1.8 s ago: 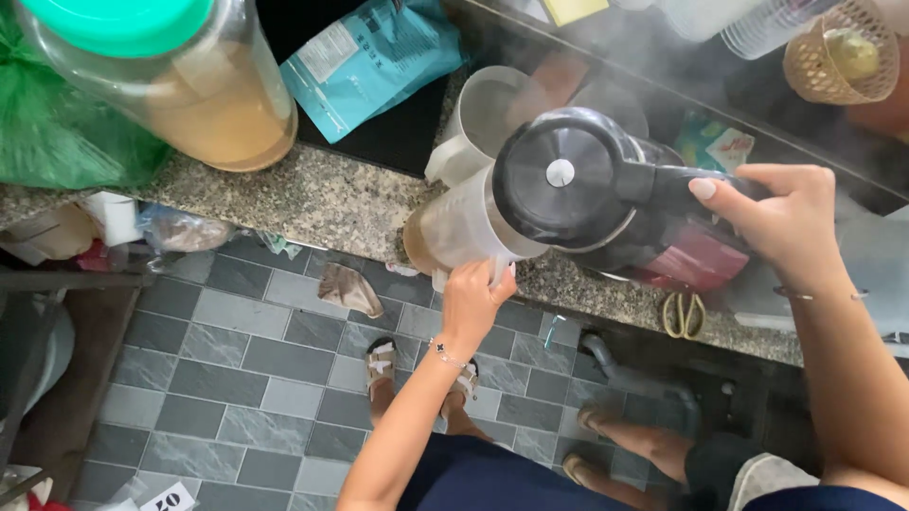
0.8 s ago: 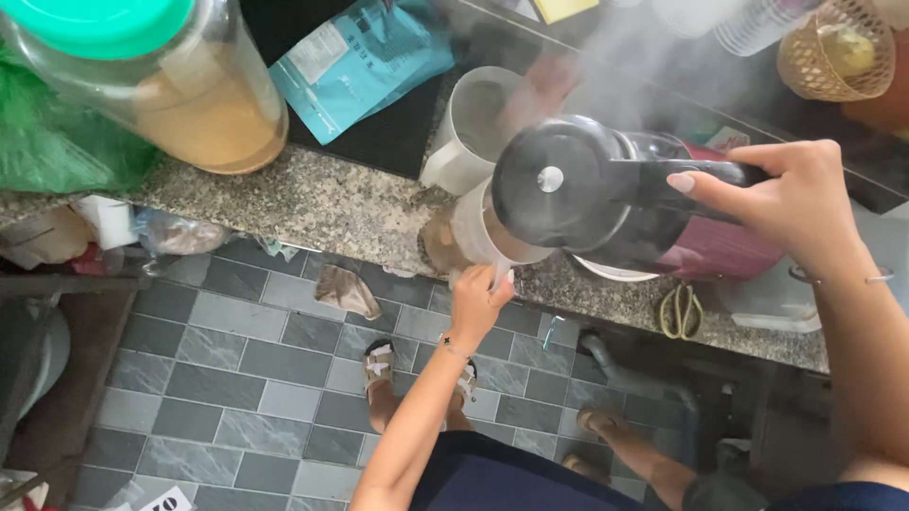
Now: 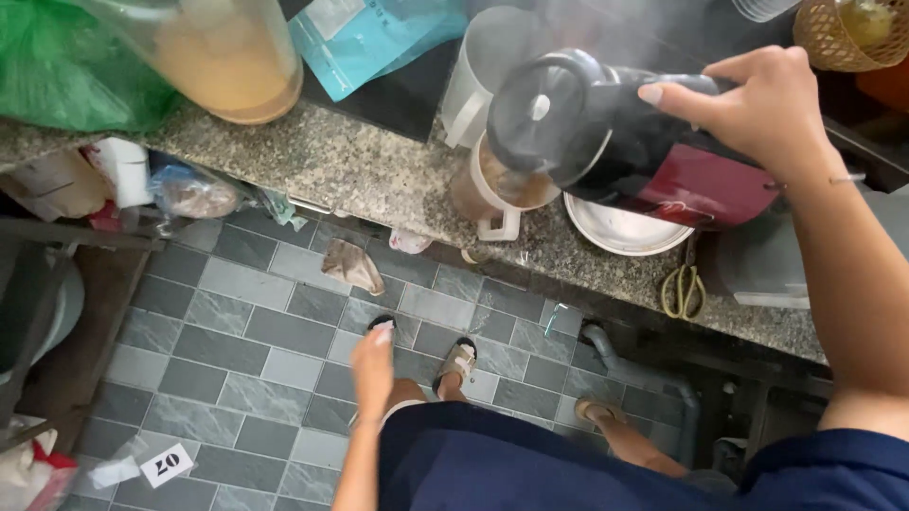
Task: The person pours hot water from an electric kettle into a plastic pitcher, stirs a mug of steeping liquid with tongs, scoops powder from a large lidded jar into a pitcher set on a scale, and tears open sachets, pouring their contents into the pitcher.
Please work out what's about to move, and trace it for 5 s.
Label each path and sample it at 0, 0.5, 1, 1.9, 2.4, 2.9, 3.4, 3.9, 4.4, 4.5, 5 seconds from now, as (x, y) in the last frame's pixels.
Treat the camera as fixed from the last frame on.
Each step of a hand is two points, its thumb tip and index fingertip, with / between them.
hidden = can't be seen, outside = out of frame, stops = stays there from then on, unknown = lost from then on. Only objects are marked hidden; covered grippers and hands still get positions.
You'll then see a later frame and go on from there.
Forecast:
red and black electric kettle: (632, 145) (633, 137) (631, 184) (745, 336) outside outside outside outside stops
left hand: (384, 335)/(389, 327) (304, 469)/(305, 460) (326, 364)/(328, 359) (485, 350)/(489, 341) (576, 353)/(581, 347) (604, 354)/(611, 327) (594, 346)/(597, 319) (629, 333)/(633, 316) (631, 348)/(638, 341) (608, 350)/(617, 346) (476, 339)/(484, 331)
right hand: (666, 106)/(711, 87) (639, 99)/(697, 79) (715, 148)/(731, 185) (805, 467)/(759, 436) outside outside outside outside unknown

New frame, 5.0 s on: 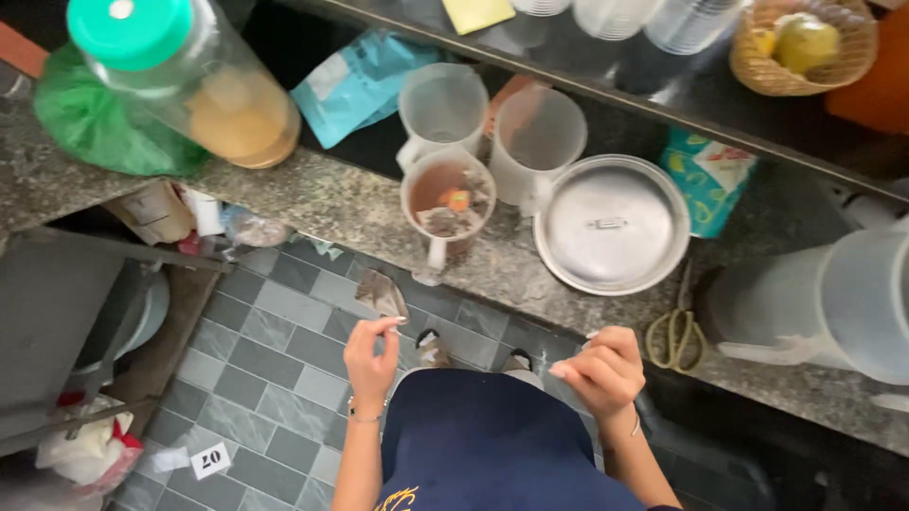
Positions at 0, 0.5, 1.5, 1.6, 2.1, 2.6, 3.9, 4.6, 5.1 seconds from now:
plastic pitcher with tea bags: (447, 203) (447, 203) (447, 203) (447, 203) (447, 203) (447, 203) (429, 200) (436, 204) (436, 204)
round aluminium pot lid: (611, 224) (611, 224) (611, 224) (611, 224) (611, 224) (613, 232) (566, 246) (568, 257) (568, 257)
left hand: (392, 327)/(396, 320) (378, 316)/(374, 302) (415, 307)/(409, 292) (413, 306)/(408, 292) (411, 288)/(412, 278) (426, 281)/(415, 258) (424, 260)/(411, 243) (351, 269)/(330, 252) (324, 277)/(330, 258)
right hand: (551, 359)/(570, 359) (445, 326)/(447, 310) (609, 254)/(614, 237) (641, 251)/(647, 235) outside (609, 245)/(617, 222) (621, 218)/(628, 203) outside outside

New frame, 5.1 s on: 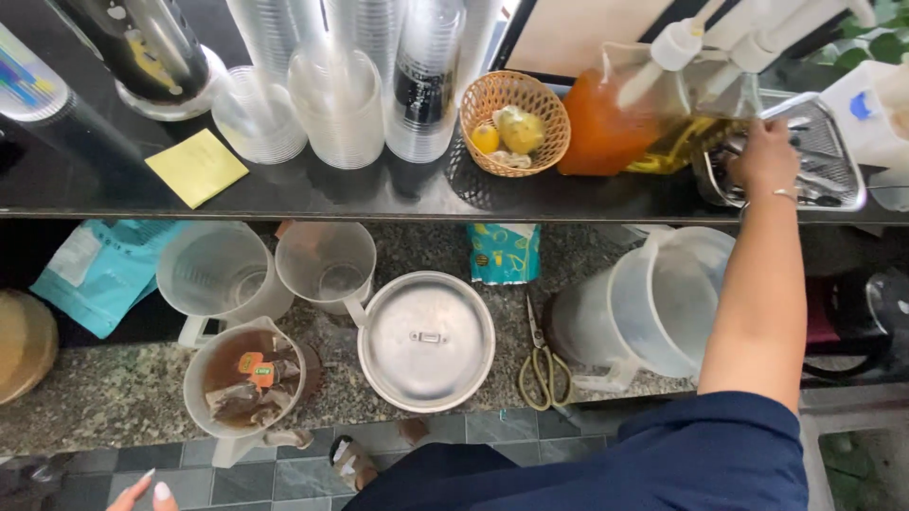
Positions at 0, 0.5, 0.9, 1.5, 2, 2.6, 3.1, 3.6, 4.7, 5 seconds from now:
metal tongs: hidden hidden (304, 333) (234, 342) (260, 344) (280, 334) (287, 348) (275, 338) (314, 333) (354, 317)
left hand: (154, 475)/(156, 447) (162, 485)/(148, 480) outside outside outside outside outside outside outside outside

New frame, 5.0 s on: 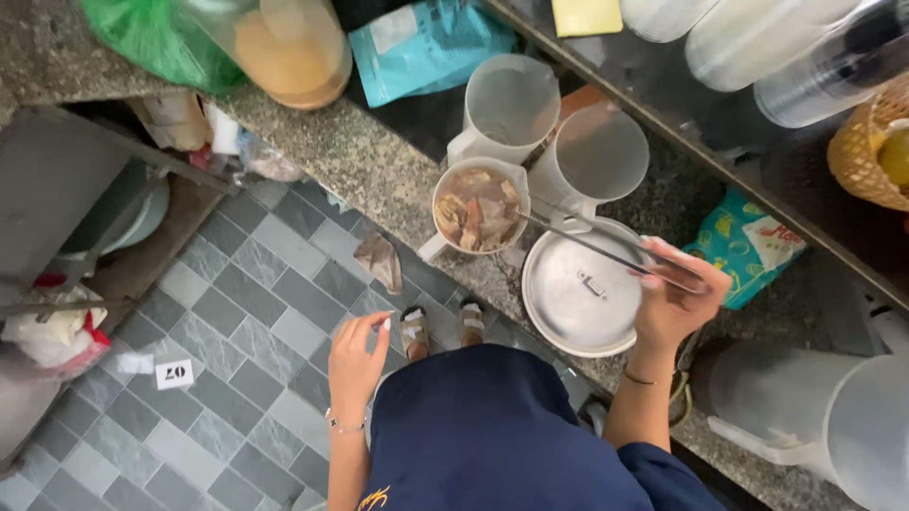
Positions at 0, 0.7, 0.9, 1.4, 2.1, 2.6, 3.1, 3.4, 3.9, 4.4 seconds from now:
plastic pitcher with tea bags: (480, 207) (480, 207) (480, 202) (484, 212) (551, 280) (580, 290) hidden hidden hidden hidden
round aluminium pot lid: (589, 287) (589, 287) (601, 289) (647, 318) (707, 325) (697, 328) (676, 309) (654, 306) stops
metal tongs: (611, 248) (591, 148) stops
empty clear measuring pitcher: (508, 108) (508, 108) (508, 108) (508, 108) (508, 108) (508, 108) (508, 108) (508, 108) (508, 108) (452, 178)
left hand: (385, 325)/(384, 315) (442, 274)/(413, 231) (447, 248)/(429, 197) (443, 251)/(445, 210) (492, 296)/(511, 255) (602, 349)/(586, 258) (555, 342)/(541, 274) (482, 265)/(479, 253) (477, 198)/(442, 147) (464, 252)/(438, 239)
right hand: (647, 270)/(688, 255) (600, 292)/(613, 273) (604, 299)/(609, 284) (645, 330)/(655, 320) (715, 346)/(733, 337) (709, 350)/(724, 338) (683, 332)/(702, 313) (669, 332)/(691, 323) (504, 373)/(491, 360) (569, 326)/(556, 318)

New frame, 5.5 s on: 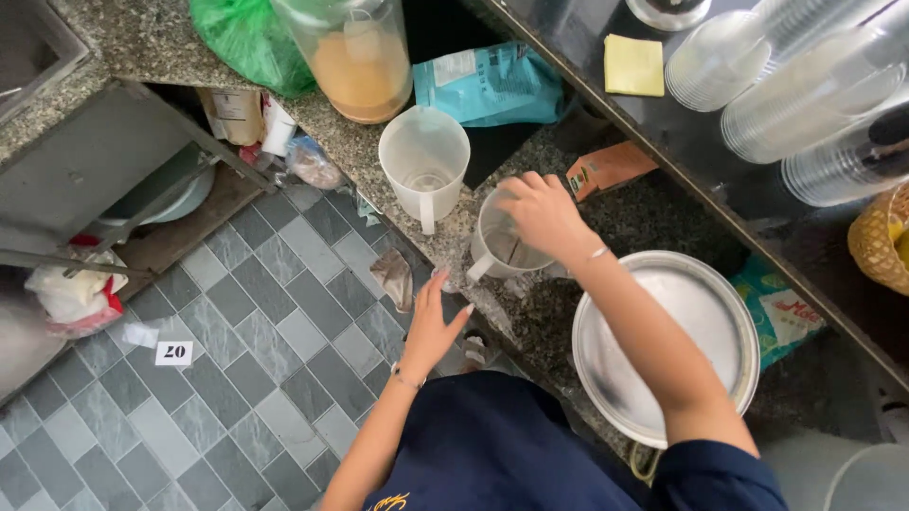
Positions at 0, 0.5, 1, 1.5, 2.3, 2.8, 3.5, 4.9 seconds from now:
metal tongs: (516, 244) (545, 233) (804, 366) (711, 340) (677, 317) stops
empty clear measuring pitcher: (511, 233) (532, 243) (537, 270) (546, 212) (527, 206) (527, 206) (508, 201) (533, 195)
left hand: (470, 310)/(449, 272) (490, 297)/(488, 282) (501, 326)/(501, 311) (504, 269)/(507, 259) (365, 266)/(371, 260) (217, 213)/(226, 211) (273, 253)/(281, 249) (342, 228)/(352, 222)
right hand: (506, 223)/(498, 209) (570, 229)/(554, 207) (812, 453)/(831, 447) (745, 420)/(778, 418) (466, 323)/(485, 302) (496, 296)/(536, 296) (470, 244)/(483, 243) (490, 271)/(507, 266)

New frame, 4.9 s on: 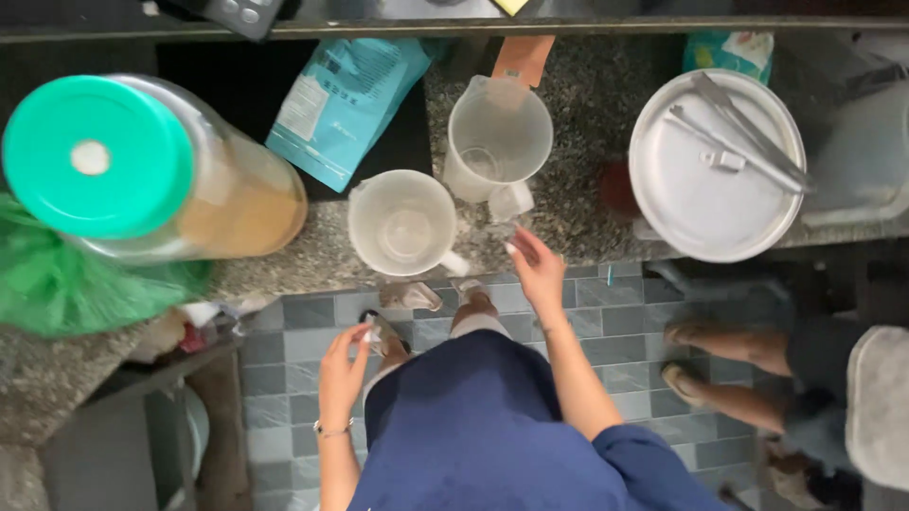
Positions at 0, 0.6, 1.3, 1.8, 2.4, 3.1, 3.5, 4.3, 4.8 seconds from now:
empty clear measuring pitcher: (403, 223) (403, 223) (403, 223) (403, 223) (383, 251) (356, 231) stops
left hand: (366, 340)/(365, 326) (288, 361)/(290, 349) (251, 381)/(252, 368) (284, 361)/(287, 345) (375, 319)/(323, 252) (369, 283)/(304, 207) (370, 282)/(315, 213) (372, 282)/(335, 228) (371, 283)/(336, 229)
right hand: (511, 251)/(517, 232) (483, 502)/(424, 505) outside (369, 286)/(374, 291) (387, 280)/(408, 289) (378, 228)/(372, 190) stops

